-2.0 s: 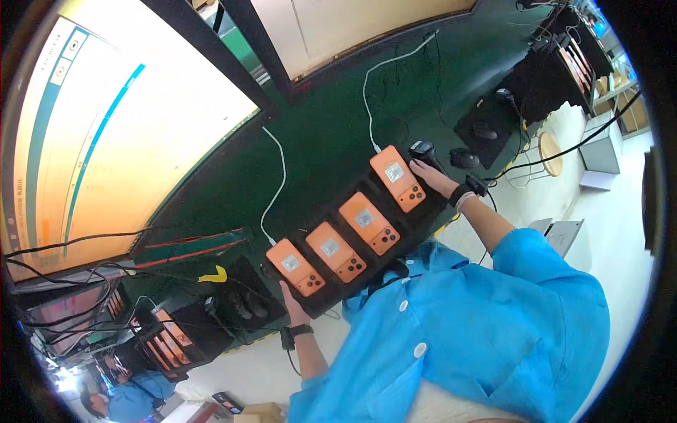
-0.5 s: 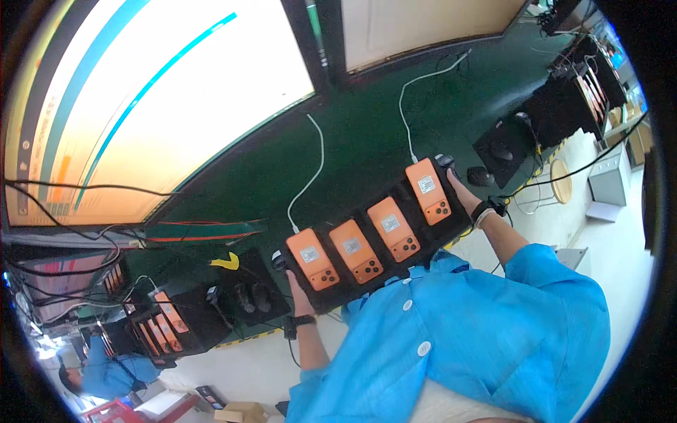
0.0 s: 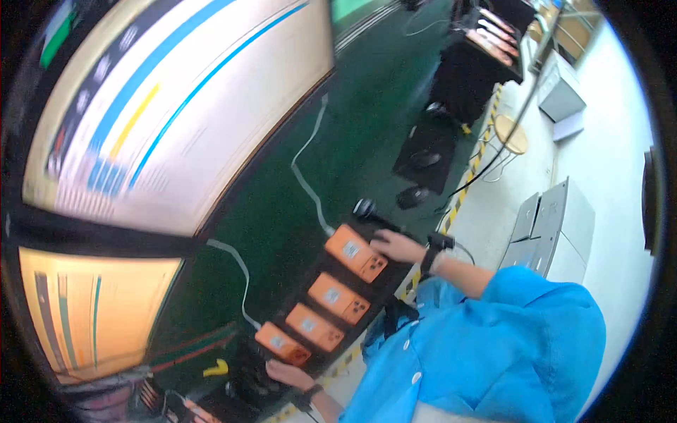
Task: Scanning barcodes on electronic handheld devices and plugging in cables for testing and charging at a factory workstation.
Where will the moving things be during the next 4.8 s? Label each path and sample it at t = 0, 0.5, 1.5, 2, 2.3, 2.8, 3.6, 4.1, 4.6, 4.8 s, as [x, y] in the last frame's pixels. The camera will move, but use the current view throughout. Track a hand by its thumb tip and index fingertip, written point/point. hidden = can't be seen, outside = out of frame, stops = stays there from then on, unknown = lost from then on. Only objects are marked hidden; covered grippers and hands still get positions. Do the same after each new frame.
white charging cable: hidden [480, 2] [480, 2] [476, 5] [479, 1] outside [462, 16] [462, 40] [517, 4] [507, 4]
black barcode scanner: hidden hidden hidden hidden hidden hidden [474, 44] [470, 49] [510, 14] [505, 19]
left hand: [272, 359]/[270, 358] [494, 224]/[494, 224] [419, 79]/[409, 87] [487, 29]/[476, 19] [488, 38]/[469, 19] [489, 41]/[468, 20] [489, 43]/[467, 22] [490, 42]/[467, 23] [489, 40]/[468, 20] [484, 41]/[469, 19]
right hand: [374, 246]/[375, 236] [519, 209]/[507, 203] [571, 73]/[572, 74] [474, 11]/[472, 15] [483, 8]/[482, 14] [478, 2]/[476, 6] [479, 23]/[478, 29] [472, 63]/[473, 58] [519, 23]/[510, 21] [514, 27]/[506, 27]

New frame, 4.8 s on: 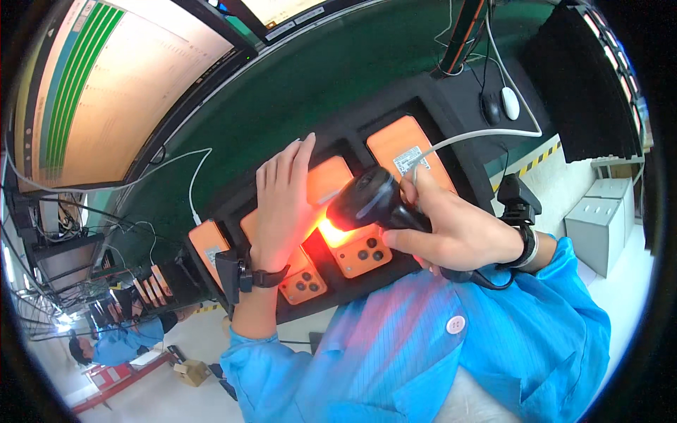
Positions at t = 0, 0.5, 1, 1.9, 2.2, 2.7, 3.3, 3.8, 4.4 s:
orange phone with barcode label: [345, 217] [345, 217] [342, 229] [355, 237] [352, 240] [329, 211] [322, 215] stops
orange phone with barcode label: [210, 252] [210, 252] [210, 252] [210, 252] [210, 252] [210, 252] [210, 252] [229, 277] [235, 272]
white charging cable: [518, 132] [528, 88] [474, 75] [427, 85] [425, 80] [395, 82] [376, 88] stops
white charging cable: [185, 155] [185, 155] [185, 155] [185, 155] [185, 155] [185, 155] [182, 165] [175, 169] [186, 197]
black barcode scanner: [389, 207] [484, 83] [442, 111] hidden hidden hidden hidden hidden hidden
black barcode scanner: hidden hidden hidden hidden hidden hidden hidden [279, 215] [218, 308]
left hand: [336, 192]/[310, 137] [344, 201]/[317, 165] [332, 191]/[315, 178] [355, 239]/[345, 208] [351, 241]/[341, 210] [268, 234]/[256, 203] [236, 236]/[239, 231] [287, 217]/[291, 214] [239, 327]/[228, 318]
right hand: [394, 247]/[406, 211] [477, 107]/[497, 99] [437, 129]/[439, 131] [343, 205]/[337, 201] [332, 213]/[330, 205] [318, 167]/[303, 144] [207, 204]/[222, 199] [198, 210]/[207, 206] [283, 237]/[277, 201]

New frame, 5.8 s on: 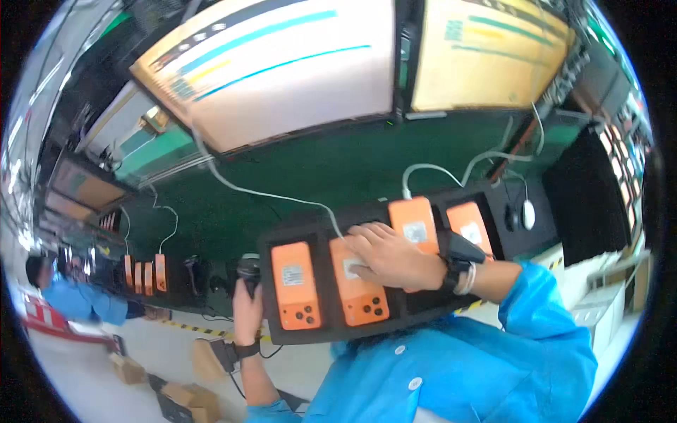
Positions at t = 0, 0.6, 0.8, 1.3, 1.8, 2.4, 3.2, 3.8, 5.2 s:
orange phone with barcode label: [359, 280] [344, 280] [344, 281] [347, 287] [352, 291] [359, 262] [323, 287] hidden hidden
white charging cable: [270, 195] [301, 174] [320, 166] [315, 182] [311, 173] [312, 166] [274, 231] hidden hidden
white charging cable: [171, 209] [171, 209] [171, 209] [171, 209] [171, 209] [171, 209] [171, 209] [171, 209] [218, 215]
black barcode scanner: [250, 273] hidden hidden hidden hidden hidden [260, 316] hidden hidden
black barcode scanner: [193, 270] [193, 270] [193, 270] [193, 270] [193, 270] [193, 270] [193, 270] [193, 270] [224, 265]
left hand: [257, 287]/[247, 279] [309, 274]/[309, 268] [307, 279]/[306, 273] [303, 292]/[302, 286] [305, 310]/[303, 304] [330, 299]/[326, 292] [278, 364]/[278, 358] [203, 363]/[210, 362] [165, 275]/[159, 253]
right hand: [353, 270]/[347, 241] [352, 222]/[347, 232] [349, 222]/[345, 228] [351, 229]/[347, 234] [347, 245]/[354, 242] [355, 232]/[349, 202] [240, 391]/[242, 389] [170, 280]/[174, 278] [218, 272]/[226, 268]

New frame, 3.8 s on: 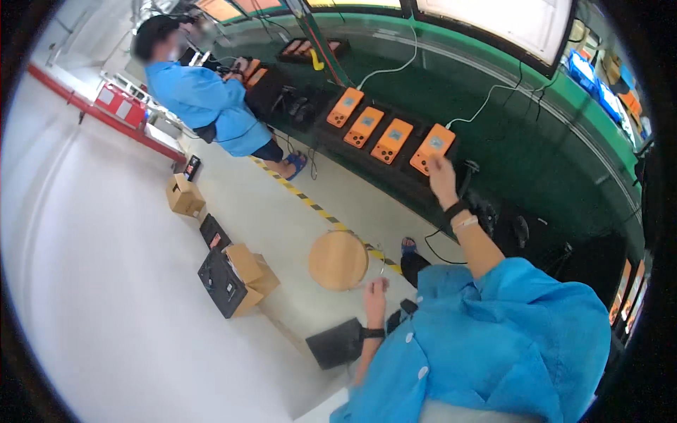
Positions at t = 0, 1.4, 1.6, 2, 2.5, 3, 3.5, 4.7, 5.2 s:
orange phone with barcode label: [392, 141] [392, 141] [392, 141] [392, 141] [392, 141] [396, 149] [394, 135] [409, 125] [409, 125]
white charging cable: [489, 95] [518, 149] [518, 147] [480, 101] [486, 108] [516, 155] [494, 94] stops
black barcode scanner: [468, 174] [478, 189] [476, 189] [419, 150] [427, 144] [472, 187] [466, 163] stops
left hand: [378, 280]/[385, 282] [407, 145]/[413, 116] [405, 148]/[411, 118] [405, 145]/[411, 116] [407, 141]/[414, 113] [408, 144]/[405, 133] [403, 136]/[403, 133] [345, 130]/[348, 135] [321, 121]/[322, 123]
right hand: [427, 161]/[429, 161] [470, 192]/[484, 197] [469, 187]/[486, 195] [411, 156]/[429, 158] [422, 150]/[438, 153] [467, 190]/[478, 196] [420, 125]/[421, 125] [378, 102]/[385, 102] [359, 98]/[362, 102]

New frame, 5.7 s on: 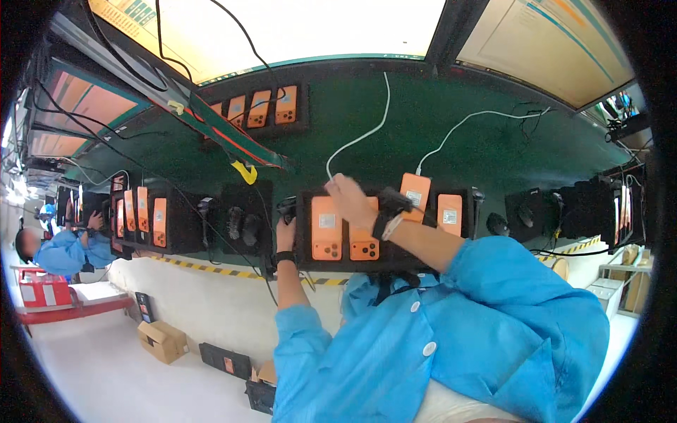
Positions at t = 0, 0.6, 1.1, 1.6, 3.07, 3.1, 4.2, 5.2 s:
orange phone with barcode label: [364, 233] [364, 233] [364, 233] [364, 233] [366, 236] [367, 236] [368, 217] [368, 217]
white charging cable: [374, 129] [393, 132] [395, 129] [394, 135] [448, 153] [450, 154] [498, 127] [498, 127]
black barcode scanner: [287, 211] [351, 240] [357, 234] [332, 218] [295, 197] stops
black foam tray with four orange phones: [250, 110] [250, 110] [250, 110] [250, 110] [250, 110] [250, 110] [250, 110] [266, 91]
left hand: [294, 218]/[286, 215] [359, 250]/[353, 255] [364, 245]/[358, 253] [340, 226]/[321, 224] [358, 231]/[351, 220] [357, 232]/[351, 221] [316, 234]/[313, 225] [296, 220]/[300, 214]
right hand: [329, 187]/[333, 186] [369, 215]/[377, 193] [374, 206]/[375, 190] [367, 220]/[366, 197] [361, 214]/[355, 213] [361, 215]/[355, 214] [335, 177]/[339, 156] [337, 127]/[334, 120]

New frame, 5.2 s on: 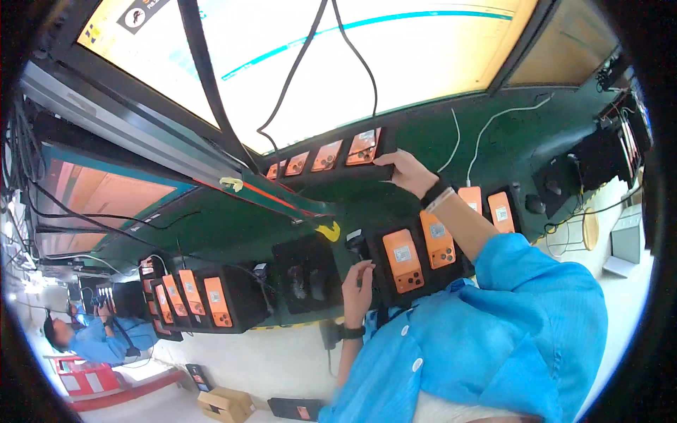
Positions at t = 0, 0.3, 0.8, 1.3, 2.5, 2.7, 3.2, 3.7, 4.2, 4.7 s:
orange phone with barcode label: hidden hidden hidden hidden [636, 139] [636, 139] [636, 139] [636, 139] [631, 142] [616, 143]
black foam tray with four orange phones: [319, 158] [365, 170] [458, 184] [480, 245] hidden hidden hidden hidden hidden hidden
left hand: [367, 270]/[369, 264] [378, 265]/[382, 259] [345, 240]/[350, 221] [360, 304]/[356, 288] [567, 249]/[564, 248] [570, 235]/[566, 236] [572, 224]/[568, 223] [579, 225]/[573, 225] [578, 219]/[573, 218] [581, 225]/[575, 224]
right hand: [376, 168]/[371, 163] [408, 197]/[411, 176] [537, 251]/[529, 211] [531, 263]/[524, 242] [600, 236]/[595, 232] [639, 191]/[636, 190] [616, 117]/[617, 123] [612, 104]/[612, 107] [620, 112]/[619, 115] [611, 106]/[612, 114]

